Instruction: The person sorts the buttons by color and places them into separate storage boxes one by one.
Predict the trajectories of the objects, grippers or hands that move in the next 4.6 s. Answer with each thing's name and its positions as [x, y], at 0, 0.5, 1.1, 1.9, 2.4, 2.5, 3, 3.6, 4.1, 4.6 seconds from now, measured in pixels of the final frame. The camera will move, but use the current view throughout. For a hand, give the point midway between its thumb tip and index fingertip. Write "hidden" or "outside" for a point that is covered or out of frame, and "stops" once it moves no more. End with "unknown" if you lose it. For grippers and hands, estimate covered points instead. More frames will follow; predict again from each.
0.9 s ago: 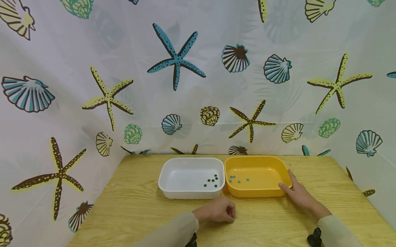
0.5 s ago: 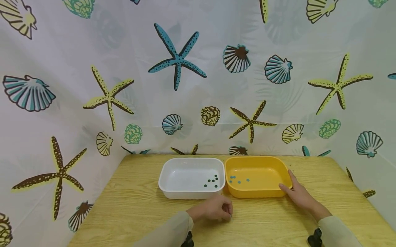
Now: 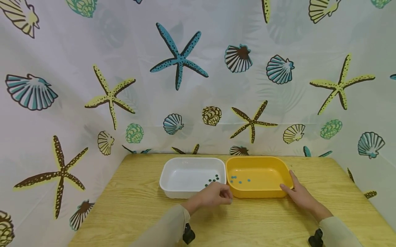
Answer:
left hand: [218, 193] [221, 183] [230, 178] [239, 178] [239, 176] [239, 176] [238, 174] [238, 172] [236, 171] [225, 176]

